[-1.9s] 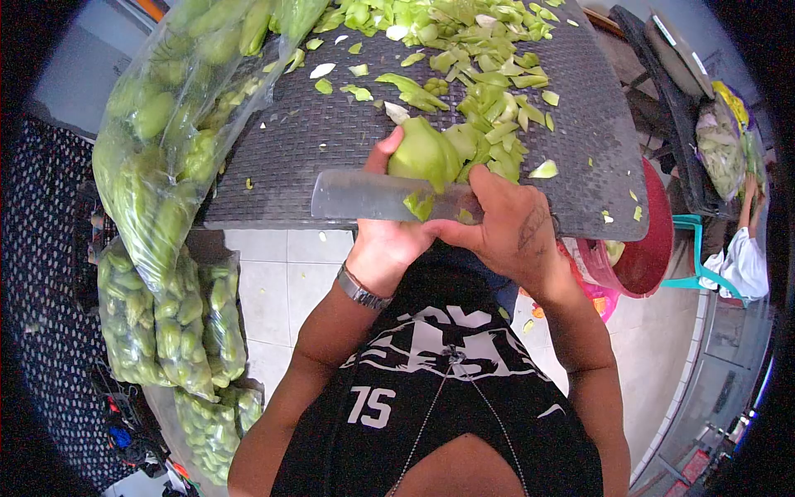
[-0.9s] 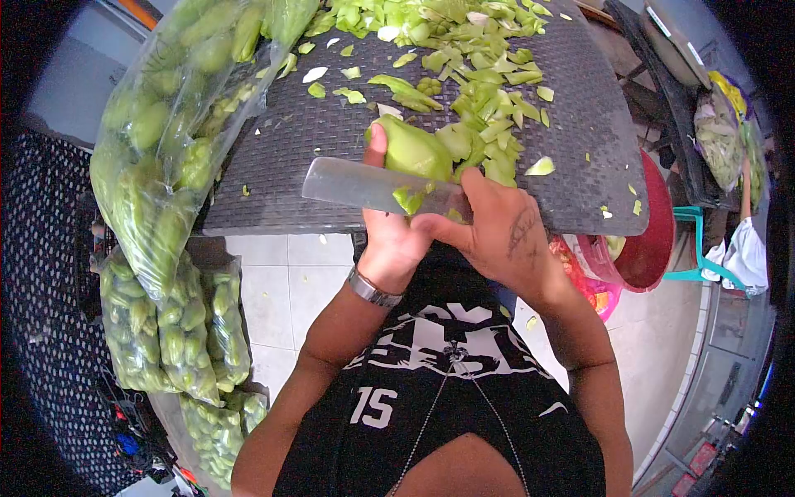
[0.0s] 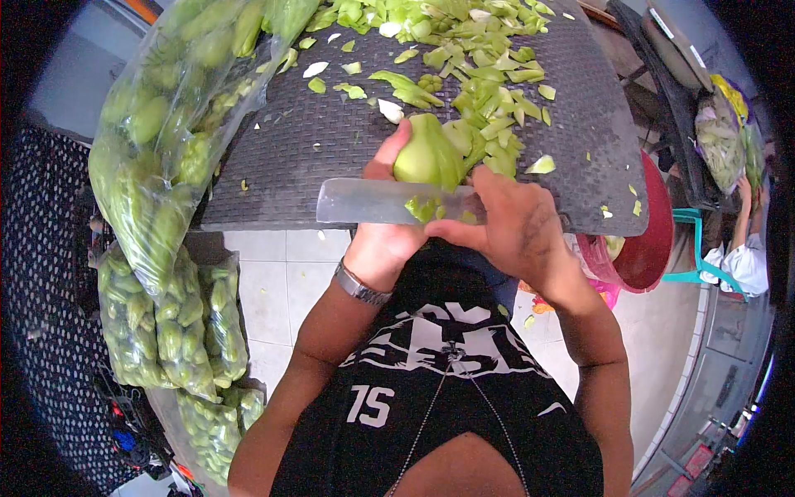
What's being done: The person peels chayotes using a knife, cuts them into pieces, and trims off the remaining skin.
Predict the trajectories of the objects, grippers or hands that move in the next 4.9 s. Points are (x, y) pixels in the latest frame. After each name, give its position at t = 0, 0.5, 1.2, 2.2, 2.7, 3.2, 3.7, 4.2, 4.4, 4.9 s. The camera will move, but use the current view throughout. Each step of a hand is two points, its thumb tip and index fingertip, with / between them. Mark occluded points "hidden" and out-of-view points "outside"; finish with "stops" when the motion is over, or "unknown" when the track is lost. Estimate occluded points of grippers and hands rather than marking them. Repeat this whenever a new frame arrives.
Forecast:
green chayote: (426, 155) (419, 170) (416, 188) (416, 172) (406, 179) (391, 161) (348, 171) (407, 185) (397, 165) (312, 135)
black-handled knife: (432, 205) (451, 149) (496, 98) (439, 180) (516, 119) (480, 148) (518, 191) (420, 125) (421, 113) (355, 64)
left hand: (395, 128)/(440, 121) (390, 120)/(438, 128) (387, 134)/(443, 147) (376, 129)/(423, 128) (378, 133)/(424, 142) (360, 128)/(398, 125) (318, 147)/(373, 128) (403, 182)/(433, 123) (393, 148)/(415, 111) (292, 125)/(320, 79)
right hand: (435, 230)/(481, 198) (466, 178)/(500, 184) (508, 132)/(524, 137) (450, 202)/(494, 193) (525, 133)/(544, 165) (495, 119)/(483, 183) (545, 187)/(564, 210) (446, 103)/(444, 84) (433, 74)/(433, 52) (488, 210)/(460, 177)

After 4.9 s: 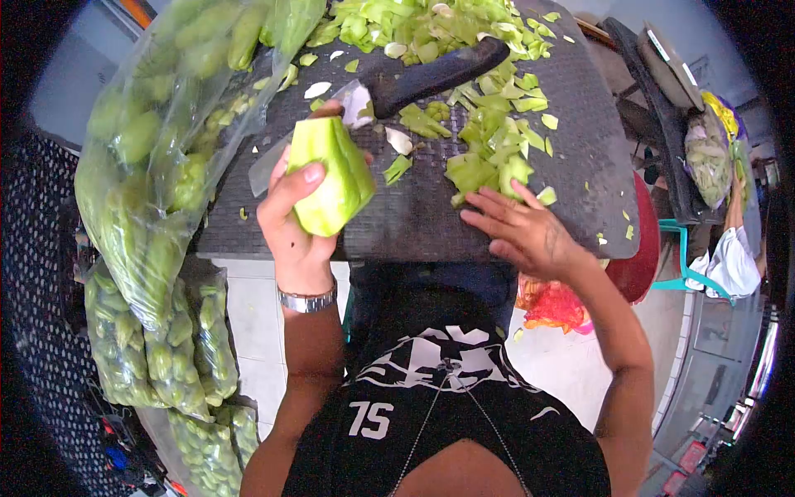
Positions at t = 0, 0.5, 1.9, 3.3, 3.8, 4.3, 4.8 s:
green chayote: (330, 176) (297, 172) (352, 185) (679, 197) (464, 142) (472, 153) (477, 150)
black-handled knife: (379, 99) (339, 95) (382, 136) (520, 107) (590, 144) (486, 185) (470, 193)
pile of green chayote peels: (494, 134) (458, 21) (505, 41) stops
left hand: (315, 169)/(335, 110) (278, 163)/(298, 113) (365, 191)/(370, 130) (673, 283)/(661, 237) (433, 94)/(473, 110) (444, 126)/(466, 129) (460, 125)/(486, 137)
right hand: (495, 245)/(469, 213) (450, 76)/(452, 60) (478, 174)/(454, 70) (550, 162)/(560, 158) (571, 159)/(577, 166) (496, 222)/(528, 192) (477, 223)/(512, 191)

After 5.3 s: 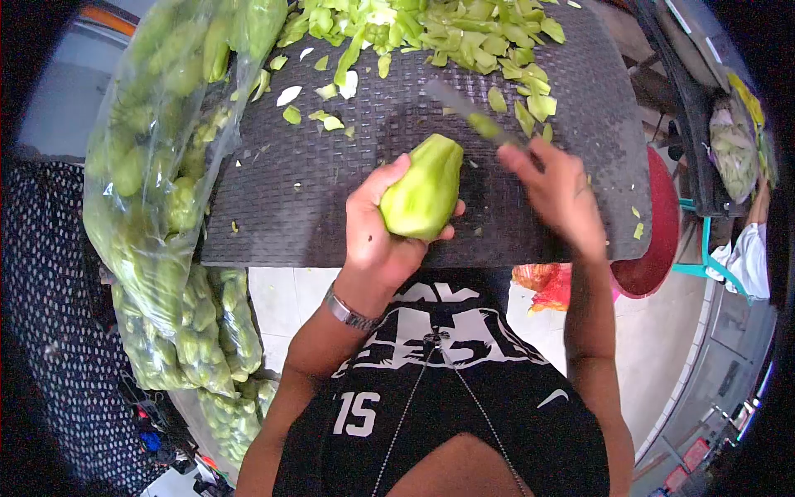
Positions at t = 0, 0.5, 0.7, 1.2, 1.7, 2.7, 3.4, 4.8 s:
green chayote: (422, 188) (423, 166) (430, 164) (414, 172) (395, 185) (390, 162) (425, 156) (414, 153)
black-handled knife: (489, 129) (427, 196) (429, 201) (427, 178) (498, 124) (465, 130) (415, 202) (405, 204)
left hand: (398, 156)/(440, 155) (389, 154)/(416, 144) (392, 155)/(422, 148) (359, 153)/(398, 137) (356, 153)/(414, 148) (352, 139)/(389, 132) (387, 134)/(436, 134) (380, 128)/(425, 138)
right hand: (503, 155)/(536, 172) (437, 229)/(488, 201) (440, 230)/(489, 200) (448, 214)/(494, 200) (511, 158)/(539, 163) (486, 171)/(515, 188) (420, 241)/(471, 203) (417, 237)/(463, 196)

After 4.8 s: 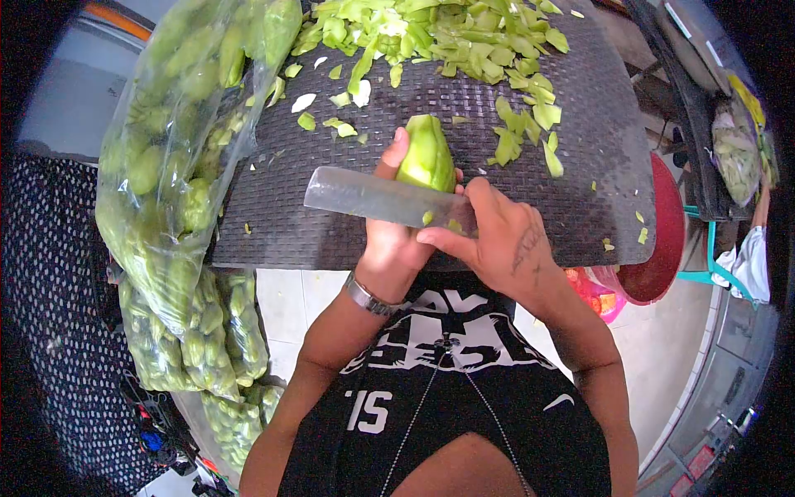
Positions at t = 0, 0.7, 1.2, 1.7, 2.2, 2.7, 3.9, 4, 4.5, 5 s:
green chayote: (426, 158) (426, 172) (420, 171) (423, 189) (424, 181) (417, 173) (427, 171) (436, 164) (431, 165) (423, 174)
black-handled knife: (417, 206) (440, 193) (436, 172) (487, 121) (436, 173) (490, 149) (451, 174) (436, 206) (444, 205) (451, 167)
left hand: (395, 133)/(436, 144) (386, 146)/(424, 144) (376, 143)/(414, 133) (390, 151)/(438, 157) (380, 154)/(413, 143) (398, 142)/(430, 144) (388, 141)/(433, 139) (396, 135)/(441, 140) (385, 138)/(426, 135) (444, 214)/(424, 131)
right hand: (428, 238)/(472, 199) (448, 221)/(491, 189) (453, 205)/(494, 195) (501, 151)/(531, 157) (452, 199)/(495, 184) (499, 166)/(498, 206) (470, 208)/(506, 200) (449, 236)/(487, 208) (457, 222)/(500, 199) (481, 198)/(508, 203)

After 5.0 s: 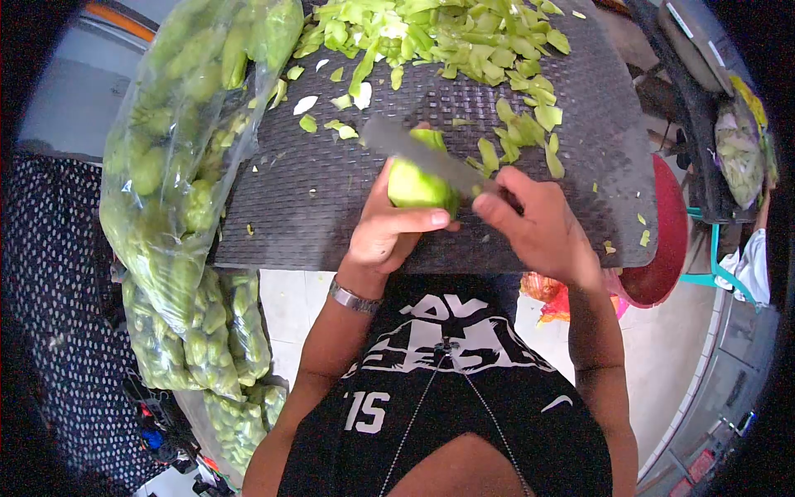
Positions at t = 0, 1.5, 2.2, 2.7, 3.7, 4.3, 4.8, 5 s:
green chayote: (421, 176) (447, 192) (429, 207) (442, 181) (404, 190) (422, 167) (409, 178) (422, 175)
black-handled knife: (450, 169) (453, 211) (498, 164) (454, 215) (523, 94) (425, 218) (490, 124) (447, 178)
left hand: (442, 216)/(424, 134) (465, 252)/(452, 145) (447, 251)/(450, 190) (464, 234)/(437, 177) (392, 157)/(410, 158) (388, 144)/(430, 145) (379, 143)/(424, 143) (382, 145)/(424, 140)
right hand: (480, 201)/(507, 206) (470, 235)/(509, 200) (515, 191)/(547, 181) (471, 232)/(510, 208) (517, 149)/(532, 148) (429, 252)/(479, 218) (507, 152)/(535, 172) (465, 210)/(504, 209)

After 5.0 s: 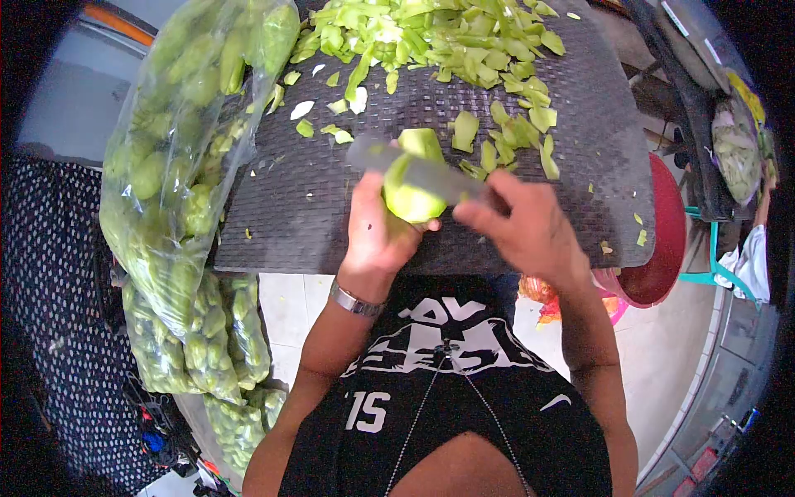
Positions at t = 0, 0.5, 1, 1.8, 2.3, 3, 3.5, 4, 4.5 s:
green chayote: (416, 178) (418, 187) (408, 172) (420, 182) (429, 171) (434, 176) (403, 181) (386, 177) (397, 182)
black-handled knife: (441, 180) (452, 191) (458, 163) (442, 182) (427, 217) (439, 214) (563, 135) (521, 163) (448, 182)
left hand: (377, 149)/(419, 143) (372, 161)/(418, 154) (380, 152)/(411, 141) (375, 162)/(407, 147) (401, 162)/(432, 145) (403, 154)/(435, 162) (375, 157)/(414, 153) (337, 160)/(389, 156) (362, 139)/(407, 147)
right hand: (458, 211)/(498, 210) (471, 215)/(507, 195) (472, 199)/(503, 203) (458, 209)/(497, 196) (434, 250)/(476, 213) (451, 239)/(493, 211) (560, 157)/(562, 174) (520, 167)/(489, 211) (469, 218)/(457, 223)

